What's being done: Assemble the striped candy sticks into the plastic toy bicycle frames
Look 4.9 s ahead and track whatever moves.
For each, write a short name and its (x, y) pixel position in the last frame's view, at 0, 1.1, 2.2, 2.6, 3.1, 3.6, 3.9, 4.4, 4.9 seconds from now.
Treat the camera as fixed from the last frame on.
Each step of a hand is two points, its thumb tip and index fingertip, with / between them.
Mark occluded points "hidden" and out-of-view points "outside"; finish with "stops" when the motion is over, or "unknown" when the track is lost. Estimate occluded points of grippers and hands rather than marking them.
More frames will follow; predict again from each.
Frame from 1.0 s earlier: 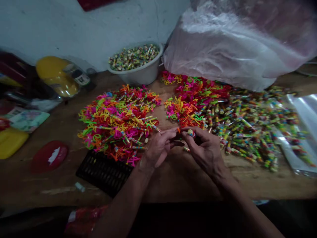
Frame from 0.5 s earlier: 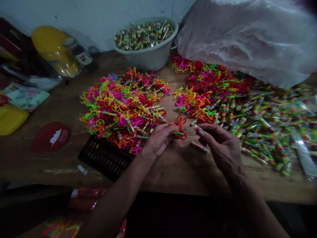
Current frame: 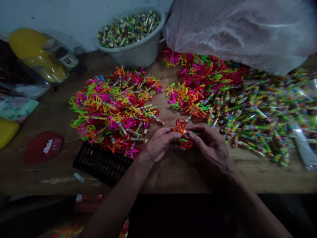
orange toy bicycle with red wheels: (182, 132) (95, 101) hidden hidden hidden hidden hidden hidden hidden
orange toy bicycle with red wheels: hidden hidden hidden (192, 92) (179, 122) (205, 127) (190, 127) (187, 141) (192, 144)
striped candy stick: hidden (198, 144) (199, 142) (200, 143) (211, 140) (218, 117) (203, 122) (197, 141) (199, 143)
left hand: (183, 134)/(188, 131) (108, 102)/(105, 106) (194, 112)/(204, 104) (202, 93)/(204, 78) (188, 134)/(188, 133) (209, 137)/(209, 133) (195, 131)/(191, 129) (187, 141)/(188, 140) (192, 143)/(193, 144)
right hand: (191, 136)/(188, 131) (201, 148)/(199, 141) (204, 150)/(202, 142) (207, 149)/(203, 141) (221, 141)/(213, 135) (220, 128)/(220, 115) (211, 130)/(206, 122) (201, 141)/(195, 137) (202, 140)/(198, 144)

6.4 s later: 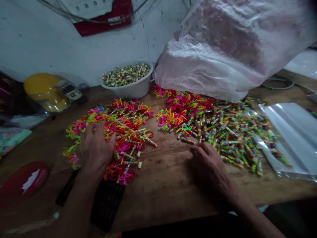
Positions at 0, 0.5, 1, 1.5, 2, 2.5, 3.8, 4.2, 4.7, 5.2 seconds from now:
green toy bicycle with red wheels: (186, 128) (188, 130) (177, 136) (176, 152) (180, 154) (184, 165) (99, 132) stops
striped candy stick: hidden (194, 154) (197, 139) (184, 153) (188, 155) (188, 164) hidden hidden hidden hidden
yellow toy bicycle with pink and green wheels: hidden hidden hidden hidden hidden hidden hidden (162, 120) (170, 141) (182, 148)
striped candy stick: hidden hidden (194, 154) (194, 154) (194, 154) (194, 154) (184, 156) (185, 155) (181, 144) (187, 147)
yellow toy bicycle with red and yellow wheels: hidden hidden hidden hidden hidden hidden hidden hidden (162, 132) (171, 140)
left hand: (122, 133)/(116, 127) (192, 132)/(187, 128) (181, 138)/(179, 138) (178, 156)/(181, 155) (181, 157)/(186, 159) (185, 166)/(186, 169) (161, 113)/(155, 118) (165, 113)/(160, 115) (167, 138)/(168, 138) (180, 147)/(184, 147)
right hand: (195, 154)/(191, 151) (196, 160)/(193, 152) (203, 144)/(200, 140) (191, 152)/(186, 151) (195, 158)/(189, 154) (200, 169)/(190, 165) (185, 161)/(184, 155) (187, 159)/(185, 154) (184, 144)/(179, 140) (189, 148)/(186, 145)

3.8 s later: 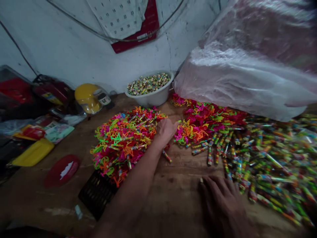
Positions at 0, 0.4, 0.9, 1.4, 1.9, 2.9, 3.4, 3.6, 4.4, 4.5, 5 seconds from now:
yellow toy bicycle with pink and green wheels: hidden (179, 132) (186, 161) (200, 174) (203, 181) (205, 190) (210, 195) (209, 198) (201, 204) (197, 203) (190, 195)
striped candy stick: (202, 180) (203, 180) (199, 168) (207, 173) (209, 179) (210, 188) (214, 193) (216, 198) (222, 223) (217, 218) (197, 214)
yellow toy bicycle with red and yellow wheels: hidden hidden (177, 148) (187, 160) (192, 164) (197, 170) (200, 175) (199, 178) (210, 177) (208, 179) (207, 182)
left hand: (178, 124)/(172, 128) (182, 124)/(177, 127) (182, 156)/(184, 157) (198, 172)/(204, 172) (202, 177)/(206, 177) (208, 187)/(207, 185) (215, 196)/(212, 191) (214, 197)/(213, 192) (203, 199)/(208, 190) (203, 198)/(208, 186) (197, 192)/(202, 190)
right hand: (203, 188)/(202, 179) (206, 186)/(204, 179) (203, 169)/(197, 162) (211, 175)/(206, 170) (213, 180)/(208, 174) (214, 191)/(211, 188) (219, 199)/(218, 200) (219, 202)/(217, 204) (212, 189)/(209, 173) (213, 193)/(207, 174) (213, 194)/(210, 178)

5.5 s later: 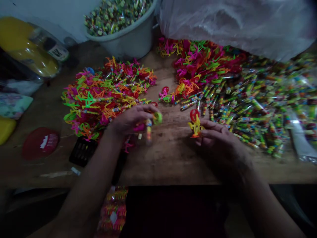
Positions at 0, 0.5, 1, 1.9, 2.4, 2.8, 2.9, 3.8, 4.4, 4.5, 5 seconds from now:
yellow toy bicycle with red and yellow wheels: (195, 125) (176, 131) (171, 125) (177, 138) (177, 142) (173, 144) (149, 130) hidden hidden hidden hidden
striped candy stick: (198, 105) (198, 105) (200, 105) (182, 138) (181, 144) (175, 145) (163, 129) hidden hidden hidden hidden
pink toy bicycle with green and red wheels: (165, 95) (165, 95) (165, 95) (165, 95) (165, 95) (165, 95) (165, 95) (169, 95) (168, 109) (173, 117) (185, 128)
striped candy stick: hidden hidden hidden hidden hidden hidden hidden (206, 111) (191, 113) (204, 110) (194, 127)
left hand: (153, 115)/(157, 112) (172, 129)/(172, 126) (172, 128)/(173, 129) (174, 140)/(180, 143) (176, 144)/(181, 147) (172, 139)/(173, 143) (147, 128)/(147, 129) (168, 94)/(162, 95) (168, 108)/(171, 108) (172, 118)/(175, 118) (184, 128)/(190, 128)
right hand: (200, 133)/(195, 124) (180, 140)/(181, 132) (197, 111)/(193, 110) (190, 140)/(187, 135) (190, 147)/(185, 143) (184, 149)/(175, 139) (182, 141)/(180, 123) (208, 117)/(207, 110) (192, 119)/(190, 116) (196, 120)/(195, 120) (199, 128)/(195, 124)

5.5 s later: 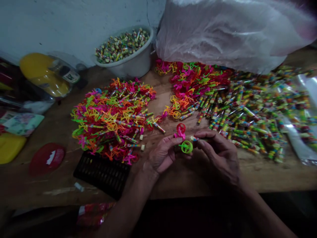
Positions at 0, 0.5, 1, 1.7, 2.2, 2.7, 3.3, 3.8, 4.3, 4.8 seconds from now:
pink toy bicycle with green and red wheels: (183, 139) (187, 146) (112, 113) hidden hidden hidden hidden hidden hidden hidden
striped candy stick: (194, 139) (191, 146) (125, 111) hidden hidden hidden hidden hidden hidden hidden
orange toy bicycle with yellow and magenta wheels: (169, 112) (169, 112) (169, 112) (172, 105) (167, 125) (178, 138) (185, 143) (187, 147) (88, 105) hidden
striped candy stick: (201, 118) (201, 118) hidden hidden (195, 125) (185, 138) (191, 142) (193, 146) (109, 104) hidden
striped candy stick: (186, 116) (186, 116) (186, 116) (186, 116) (186, 116) (186, 116) (186, 116) (186, 116) (184, 117) (186, 124)
left hand: (185, 141)/(189, 141) (188, 147)/(190, 148) (118, 115)/(117, 118) (169, 111)/(170, 108) (172, 127)/(172, 129) (181, 141)/(186, 139) (186, 145)/(193, 148) (191, 149)/(193, 152) (98, 105)/(97, 113) (154, 95)/(155, 92)
right hand: (198, 142)/(195, 138) (198, 150)/(191, 147) (197, 129)/(193, 121) (201, 119)/(197, 117) (193, 129)/(193, 124) (193, 140)/(189, 136) (201, 145)/(196, 142) (203, 150)/(194, 149) (188, 118)/(185, 119) (188, 127)/(187, 130)

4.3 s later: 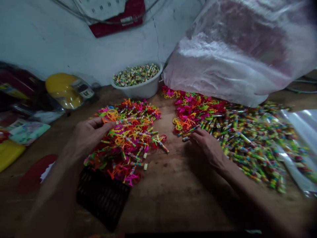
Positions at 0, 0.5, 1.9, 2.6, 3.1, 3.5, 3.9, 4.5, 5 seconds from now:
pink toy bicycle with red wheels: hidden hidden (181, 134) (199, 194) (175, 192) (181, 189) (185, 190) (187, 199) (189, 196)
striped candy stick: (188, 138) (190, 145) (209, 147) (209, 172) (210, 195) (192, 187) (192, 193) (194, 200) hidden
left hand: (115, 123)/(111, 129) (163, 117)/(163, 114) (186, 142)/(183, 134) (202, 214)/(196, 193) (179, 194)/(179, 191) (183, 192)/(188, 192) (185, 193)/(191, 196) (188, 202)/(192, 203) (194, 203)/(196, 202)
right hand: (192, 140)/(189, 140) (192, 149)/(191, 151) (203, 152)/(199, 146) (211, 206)/(206, 202) (208, 204)/(201, 185) (194, 191)/(190, 185) (197, 198)/(192, 192) (200, 203)/(194, 199) (200, 206)/(196, 207)

